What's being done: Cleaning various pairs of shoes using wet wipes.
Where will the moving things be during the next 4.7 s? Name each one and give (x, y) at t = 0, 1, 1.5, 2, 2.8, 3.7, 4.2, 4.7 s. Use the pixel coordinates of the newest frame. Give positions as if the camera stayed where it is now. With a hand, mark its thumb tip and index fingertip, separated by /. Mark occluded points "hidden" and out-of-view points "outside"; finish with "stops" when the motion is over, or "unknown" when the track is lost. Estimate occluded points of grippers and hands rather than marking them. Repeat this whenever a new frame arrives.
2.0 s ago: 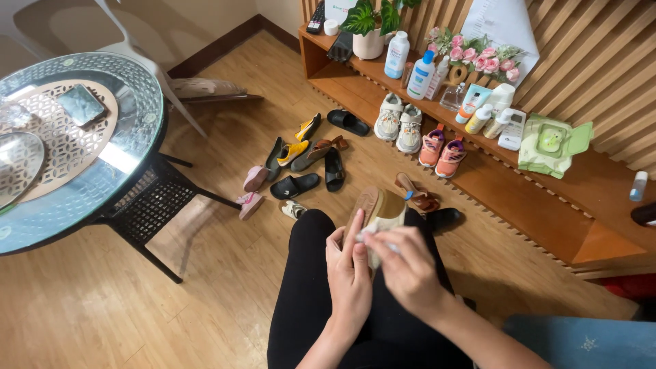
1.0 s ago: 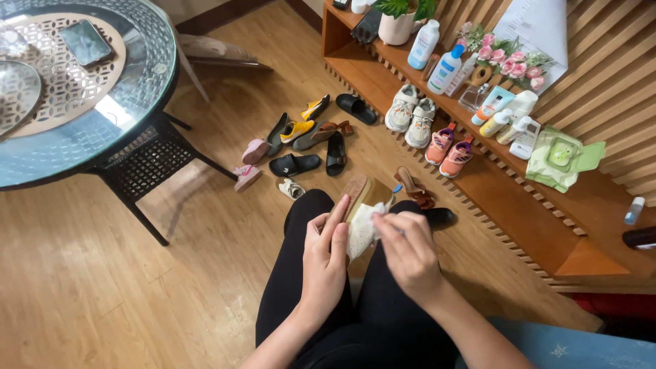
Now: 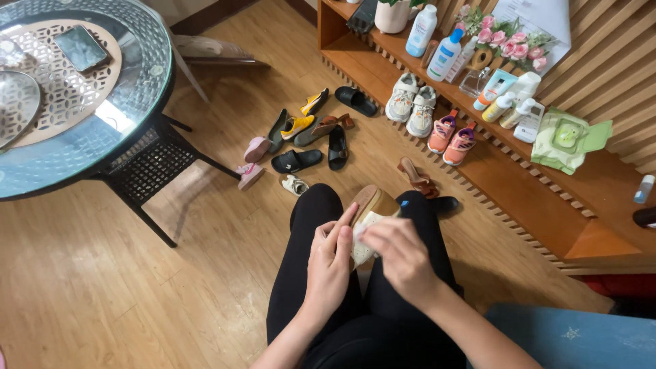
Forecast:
white and tan toddler sneaker: (369, 218) (356, 243) (356, 246) (356, 254) (340, 250) (344, 243) (356, 235) (368, 229)
crumpled white wet wipe: (362, 234) (365, 251) (372, 239) (389, 231) (363, 254) (362, 256) (336, 286) (359, 252)
left hand: (346, 229)/(353, 206) (334, 234)/(362, 242) (330, 240)/(372, 243) (332, 240)/(383, 250) (325, 247)/(360, 262) (324, 232)/(368, 249) (327, 240)/(371, 245) (352, 256)/(343, 221)
right hand: (375, 243)/(360, 235) (383, 255)/(367, 246) (382, 248)/(374, 242) (394, 242)/(391, 236) (375, 272)/(362, 260) (378, 267)/(364, 262) (350, 300)/(338, 288) (367, 269)/(360, 252)

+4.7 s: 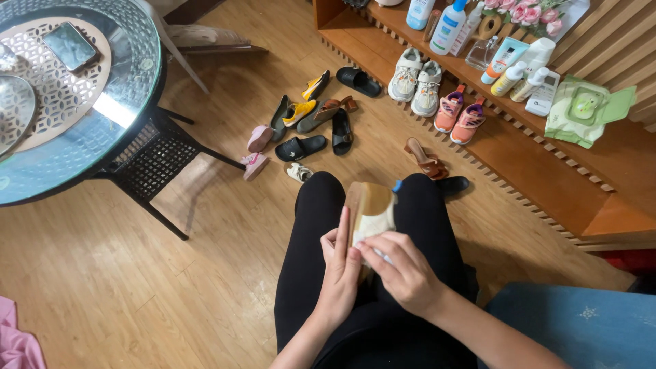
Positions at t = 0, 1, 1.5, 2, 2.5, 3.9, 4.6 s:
white and tan toddler sneaker: (370, 218) (380, 239) (387, 251) (387, 250) (386, 245) (362, 246) (355, 245)
crumpled white wet wipe: (360, 244) (400, 210) (404, 215) (402, 226) (406, 202) (373, 248) (377, 248)
left hand: (354, 247)/(344, 211) (378, 254)/(358, 208) (382, 262)/(375, 217) (383, 256)/(378, 213) (369, 242)/(386, 230) (330, 216)/(377, 220) (321, 215)/(370, 218)
right hand: (369, 260)/(361, 243) (413, 215)/(404, 212) (418, 213)/(412, 221) (414, 223)/(406, 230) (417, 210)/(409, 206) (393, 251)/(378, 246) (393, 245)/(378, 245)

